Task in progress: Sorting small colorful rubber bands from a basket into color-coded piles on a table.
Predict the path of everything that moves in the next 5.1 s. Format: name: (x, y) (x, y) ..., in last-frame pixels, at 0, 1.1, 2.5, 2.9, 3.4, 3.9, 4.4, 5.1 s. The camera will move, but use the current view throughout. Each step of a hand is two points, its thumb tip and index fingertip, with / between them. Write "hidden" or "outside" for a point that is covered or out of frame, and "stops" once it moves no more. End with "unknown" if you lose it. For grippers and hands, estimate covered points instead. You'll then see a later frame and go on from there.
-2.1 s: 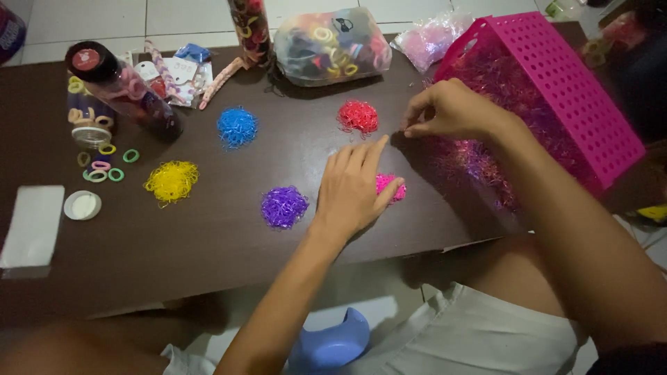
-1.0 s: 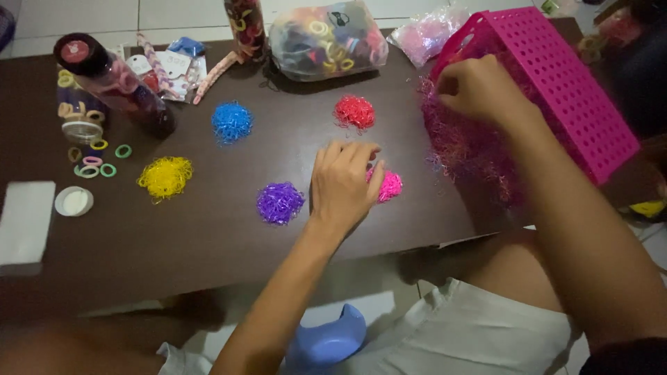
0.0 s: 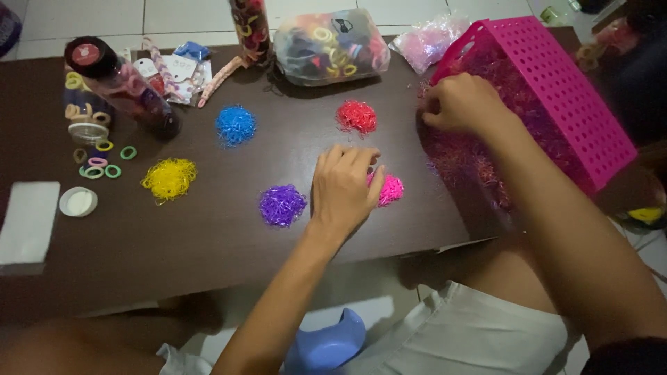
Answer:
left hand: (380, 167)/(379, 156) (379, 170)/(378, 158) (375, 154)/(373, 155) (383, 172)/(380, 173) (384, 179)/(384, 179) (383, 174)/(383, 167) (393, 134)/(390, 128) (270, 187)/(270, 183)
right hand: (425, 120)/(431, 110) (422, 112)/(421, 109) (382, 113)/(374, 115) (427, 131)/(427, 123) (411, 120)/(408, 114) (412, 115)/(415, 110) (381, 137)/(379, 121) (441, 115)/(438, 107)

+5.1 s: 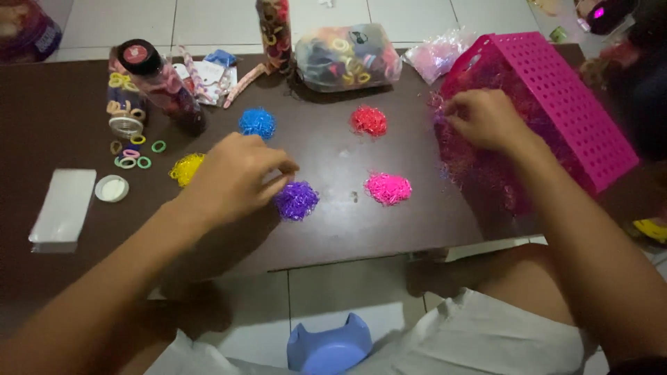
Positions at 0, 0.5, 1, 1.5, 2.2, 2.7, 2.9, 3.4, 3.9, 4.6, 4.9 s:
small yellow rubber band: hidden hidden hidden hidden hidden hidden hidden hidden (403, 162) (270, 176) (184, 156)
left hand: (287, 178)/(288, 174) (277, 158)/(277, 146) (273, 182)/(279, 168) (276, 188)/(283, 172) (277, 189)/(289, 167) (278, 191)/(290, 171) (279, 188)/(291, 169) (283, 194)/(293, 176) (319, 207)/(316, 190) (265, 171)/(268, 174) (179, 157)/(181, 155)
right hand: (449, 121)/(447, 113) (470, 117)/(464, 110) (452, 142)/(446, 135) (459, 165)/(452, 156) (455, 165)/(456, 158) (455, 166)/(457, 162) (453, 163)/(459, 157) (463, 148)/(456, 144) (406, 170)/(404, 166) (340, 182)/(334, 168) (389, 138)/(385, 130)

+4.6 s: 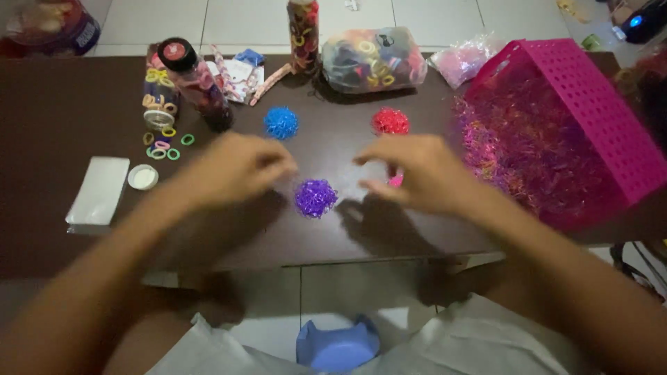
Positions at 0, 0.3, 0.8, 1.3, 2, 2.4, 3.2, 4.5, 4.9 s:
small yellow rubber band: (294, 173) (212, 150) hidden hidden hidden hidden hidden hidden hidden
left hand: (290, 168)/(292, 171) (207, 151)/(209, 149) (228, 153)/(228, 142) (239, 163)/(237, 158) (272, 185)/(269, 176) (273, 183)/(270, 171) (273, 190)/(272, 173) (284, 120)/(287, 116) (281, 126)/(286, 109)
right hand: (363, 182)/(358, 168) (413, 141)/(409, 133) (422, 133)/(417, 122) (471, 118)/(454, 118) (481, 159)/(472, 150) (475, 185)/(470, 176) (472, 180)/(473, 174) (444, 113)/(435, 104) (451, 133)/(453, 130)

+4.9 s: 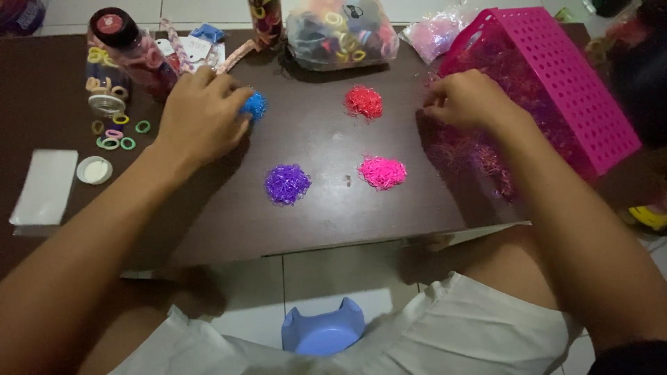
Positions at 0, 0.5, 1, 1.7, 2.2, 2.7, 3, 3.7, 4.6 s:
pile of red rubber bands: (363, 101) (363, 101) (363, 101) (356, 99) (360, 103) (359, 100) (350, 97) (361, 98) (361, 98)
left hand: (245, 109)/(249, 90) (265, 133)/(263, 124) (265, 132)/(267, 122) (257, 134)/(262, 115) (253, 152)/(259, 128) (240, 170)/(247, 149) (237, 173)/(238, 156) (272, 186)/(275, 150) (287, 203)/(300, 157)
right hand: (425, 110)/(428, 107) (411, 110)/(421, 105) (358, 137)/(363, 71) (340, 106)/(345, 82) (369, 96)/(378, 71) (350, 129)/(353, 77) (337, 104)/(339, 77) (359, 74)/(360, 56) (427, 131)/(428, 123)

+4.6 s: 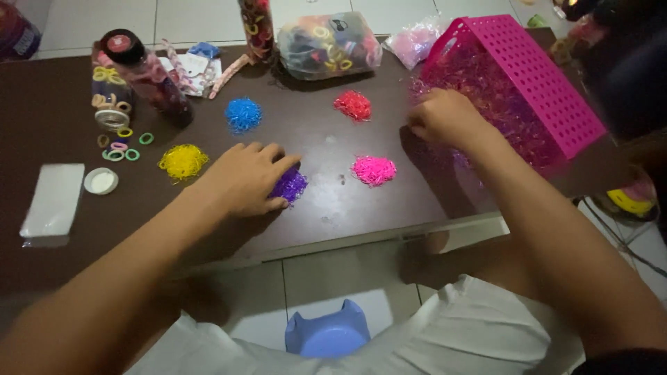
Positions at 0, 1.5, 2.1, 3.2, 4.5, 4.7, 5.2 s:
left hand: (287, 203)/(297, 160) (305, 199)/(313, 175) (302, 194)/(311, 172) (302, 195)/(308, 171) (306, 200)/(312, 173) (307, 194)/(309, 177) (305, 192)/(312, 174)
right hand: (413, 132)/(414, 125) (406, 106)/(396, 95) (415, 122)/(414, 113) (396, 117)/(393, 113) (403, 91)/(398, 84) (433, 81)/(427, 77) (435, 115)/(427, 113)

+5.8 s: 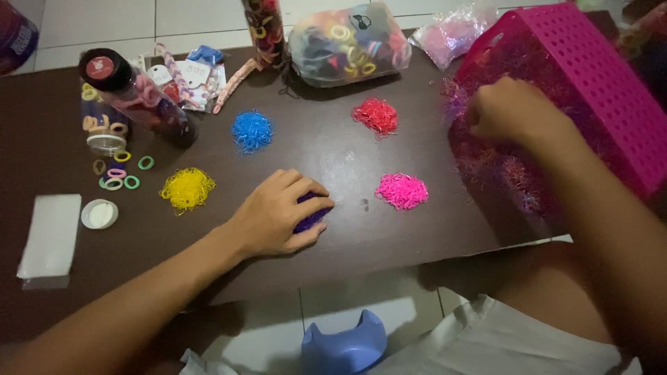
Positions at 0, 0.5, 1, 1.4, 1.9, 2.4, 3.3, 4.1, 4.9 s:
small yellow rubber band: hidden hidden (438, 127) (426, 126) (332, 203) (256, 187) hidden hidden hidden
left hand: (327, 227)/(333, 204) (326, 228)/(333, 203) (328, 222)/(329, 206) (329, 223)/(331, 206) (338, 206)/(331, 204) (257, 188)/(247, 186) (215, 195)/(203, 182) (247, 224)/(241, 215) (249, 226)/(243, 214)
right hand: (480, 128)/(473, 126) (469, 120)/(472, 118) (445, 133)/(439, 127) (423, 134)/(431, 125) (350, 212)/(346, 204) (378, 161)/(367, 144) (492, 126)/(465, 124) (476, 172)/(464, 178) (479, 165)/(468, 166)

